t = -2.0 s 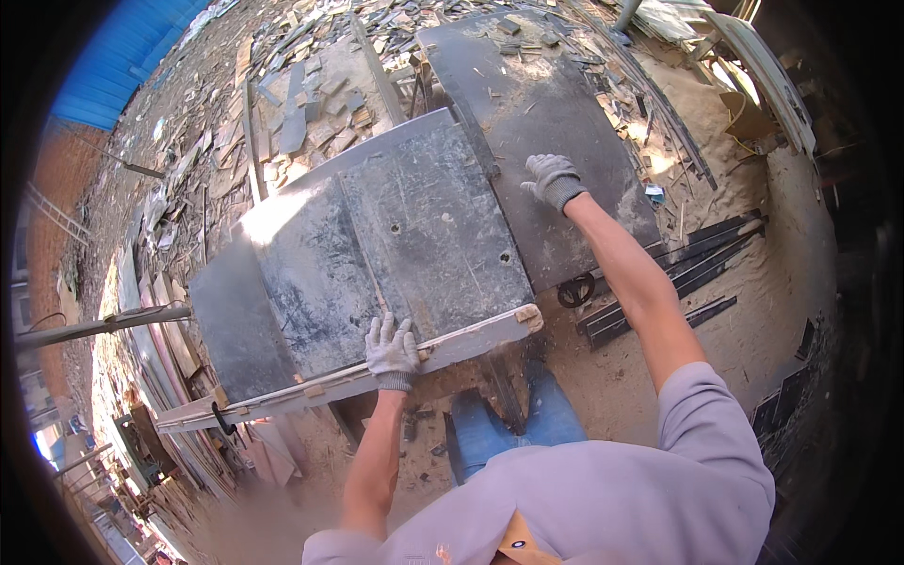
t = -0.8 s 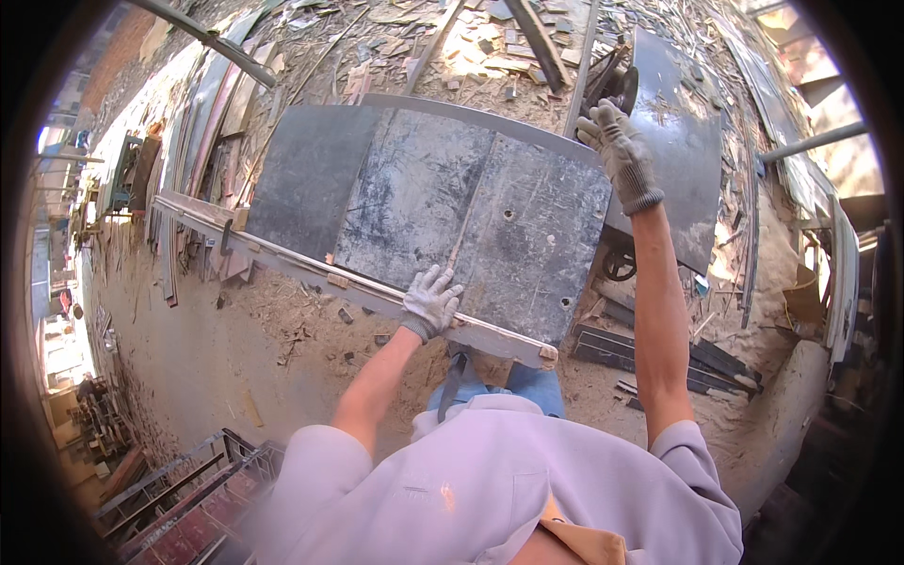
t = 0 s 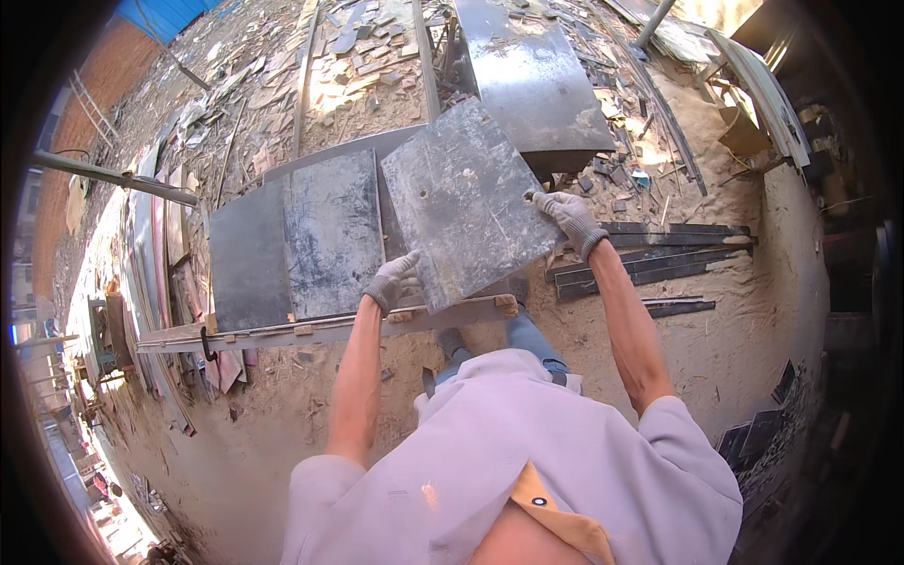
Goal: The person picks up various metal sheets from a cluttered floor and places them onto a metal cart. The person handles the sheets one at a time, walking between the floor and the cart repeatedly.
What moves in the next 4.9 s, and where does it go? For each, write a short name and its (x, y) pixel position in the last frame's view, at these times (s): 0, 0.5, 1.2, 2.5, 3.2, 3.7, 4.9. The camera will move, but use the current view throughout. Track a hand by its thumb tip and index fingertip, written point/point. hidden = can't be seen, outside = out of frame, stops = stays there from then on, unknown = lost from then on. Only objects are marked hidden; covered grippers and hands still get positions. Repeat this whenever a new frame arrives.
worn grey panel with holes: (466, 202) (568, 128) (556, 105) (516, 121) (468, 192) (458, 183) (458, 183)
smooth dark grey panel: (249, 258) (249, 258) (249, 258) (249, 258) (267, 257) (251, 262) (591, 135)
left hand: (420, 250)/(422, 259) (591, 141)/(567, 147) (525, 137)/(521, 141) (491, 184)/(488, 186) (235, 273)/(215, 284) (189, 269)/(193, 289) (546, 167)/(535, 183)
right hand: (539, 201)/(538, 210) (609, 188)/(615, 194) (605, 108)/(607, 111) (580, 173)/(577, 154) (492, 274)/(488, 259) (346, 278)/(357, 284) (600, 180)/(604, 190)

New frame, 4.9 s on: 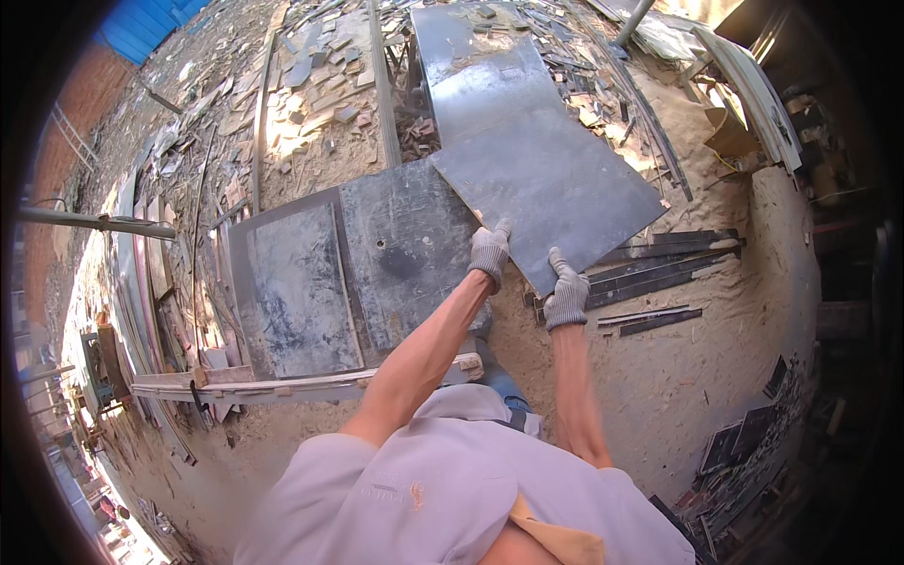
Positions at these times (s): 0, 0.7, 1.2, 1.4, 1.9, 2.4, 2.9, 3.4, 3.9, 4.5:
worn grey panel with holes: (407, 254) (407, 254) (407, 254) (407, 254) (407, 254) (407, 254) (415, 248) (424, 241) (334, 277) (327, 279)
smooth dark grey panel: (548, 191) (535, 110) (556, 110) (538, 98) (550, 117) (523, 116) (385, 235) (300, 293) (255, 309) (234, 303)
left hand: (501, 219)/(491, 233) (498, 162)/(495, 165) (503, 156)/(501, 159) (488, 149)/(487, 151) (484, 150)/(479, 157) (497, 150)/(492, 161) (340, 277)/(335, 267) (258, 315)/(252, 316) (269, 300)/(274, 312) (266, 308)/(272, 311)
right hand: (556, 246)/(562, 251) (570, 159)/(579, 155) (574, 153)/(591, 152) (563, 144)/(579, 146) (549, 171)/(559, 179) (546, 181)/(554, 192) (537, 268)/(534, 271) (463, 261)/(470, 263) (367, 302)/(398, 282) (353, 303)/(364, 309)

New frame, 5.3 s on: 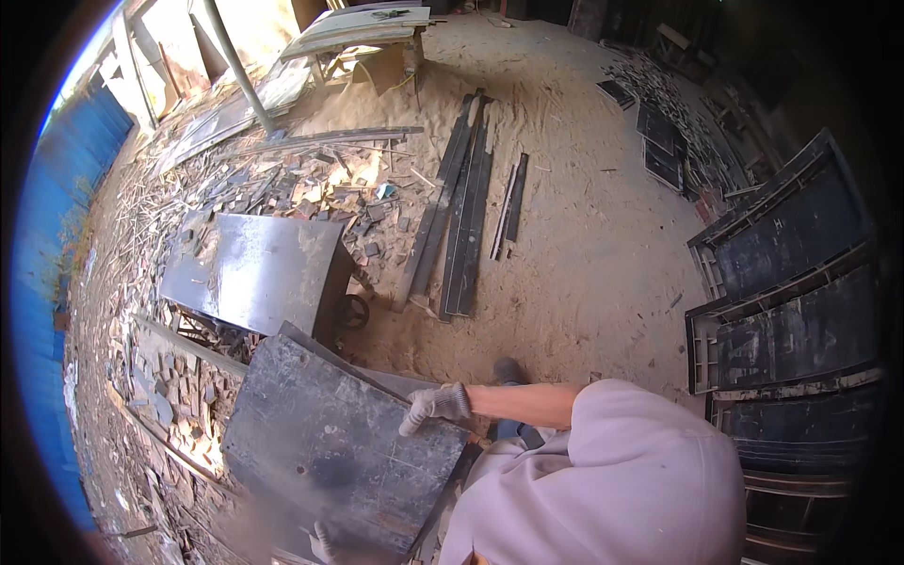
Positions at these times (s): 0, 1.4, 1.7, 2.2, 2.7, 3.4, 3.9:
worn grey panel with holes: (339, 449) (644, 196) (638, 180) (617, 128) (617, 91) (614, 83) (614, 83)
smooth dark grey panel: (328, 356) (627, 146) (618, 128) (603, 80) (603, 45) hidden hidden
left hand: (326, 525)/(320, 519) (591, 105)/(591, 119) (553, 103)/(546, 110) (559, 59)/(552, 65) (555, 31)/(550, 35) (574, 25)/(572, 28) (617, 55)/(612, 54)
right hand: (401, 436)/(410, 435) (668, 162)/(664, 164) (654, 144)/(652, 145) (635, 95)/(632, 94) (624, 58)/(622, 60) (595, 60)/(593, 58) (542, 55)/(540, 54)

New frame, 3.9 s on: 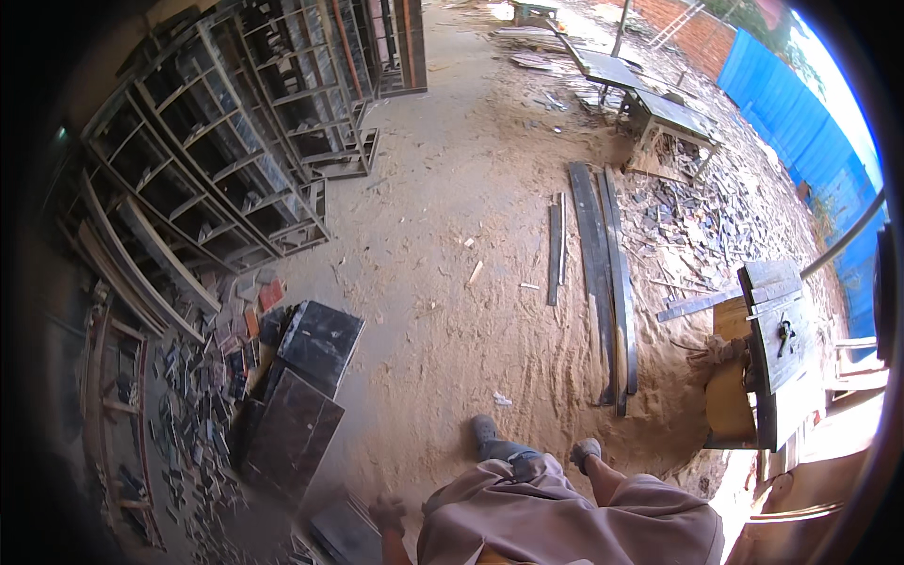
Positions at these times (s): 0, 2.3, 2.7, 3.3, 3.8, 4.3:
left hand: (380, 489)/(392, 495) (451, 48)/(451, 49) (463, 36)/(463, 37) (481, 18)/(480, 20) (498, 17)/(499, 20) (502, 26)/(503, 27)
right hand: (567, 454)/(570, 457) (514, 49)/(513, 51) (515, 47)/(516, 49) (529, 31)/(528, 33) (531, 27)/(529, 29) (524, 54)/(522, 57)

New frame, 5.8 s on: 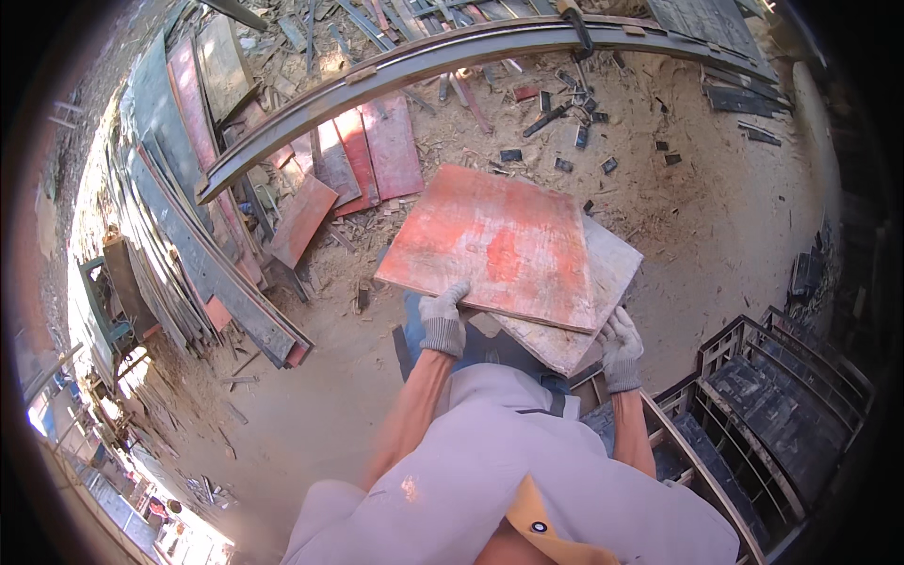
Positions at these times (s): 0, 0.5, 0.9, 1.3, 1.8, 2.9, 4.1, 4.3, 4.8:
orange-red square panel: (492, 247) (547, 183) (558, 139) (554, 177) (555, 239) outside (683, 11) (680, 8) (694, 8)
grey and purple square panel: (586, 297) (704, 297) (791, 332) (830, 210) outside outside outside outside outside
left hand: (465, 285)/(459, 277) (630, 178)/(618, 179) (597, 149)/(588, 145) (565, 182)/(564, 178) (581, 271)/(565, 268) (726, 50)/(684, 27) (704, 47)/(683, 36) (709, 52)/(688, 42) (725, 51)/(707, 46)
right hand: (611, 325)/(623, 305) (712, 322)/(719, 315) (790, 341)/(792, 349) (858, 265)/(849, 275) (742, 13)/(738, 25) outside (720, 12)/(722, 23) (716, 14)/(720, 25) (719, 32)/(726, 38)

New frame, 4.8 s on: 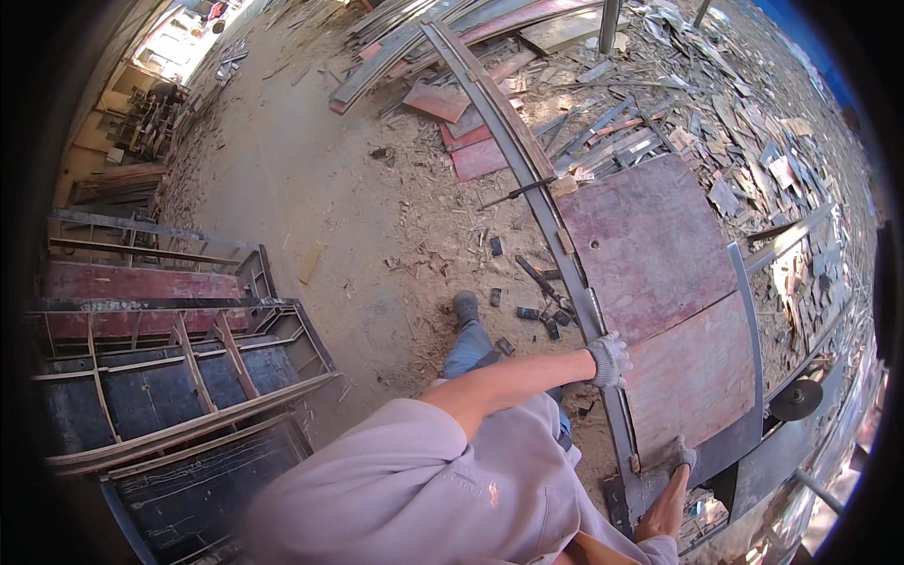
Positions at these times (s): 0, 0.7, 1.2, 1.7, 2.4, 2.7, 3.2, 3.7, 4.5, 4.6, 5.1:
narrow orange board: (438, 100) (438, 100) (438, 100) (438, 100) (423, 100) (406, 97) (365, 103) (382, 144) (540, 396) (559, 399) (641, 408)
left hand: (620, 379)/(619, 362) (381, 219)/(385, 227) (361, 182)/(364, 183) (348, 173)/(350, 174) (344, 171)/(346, 175) (340, 172)/(341, 175) (351, 135)/(349, 120) (370, 133)/(366, 149) (481, 355)/(482, 363) (504, 366)/(505, 377) (590, 388)/(579, 400)
right hand: (679, 431)/(677, 444) (484, 280)/(485, 290) (471, 168)/(470, 175) (473, 155)/(471, 161) (443, 111)/(460, 117) (413, 101)/(417, 109) (376, 116)/(373, 121) (358, 174)/(370, 188) (457, 429)/(460, 442) (465, 433)/(473, 446) (566, 473)/(574, 472)

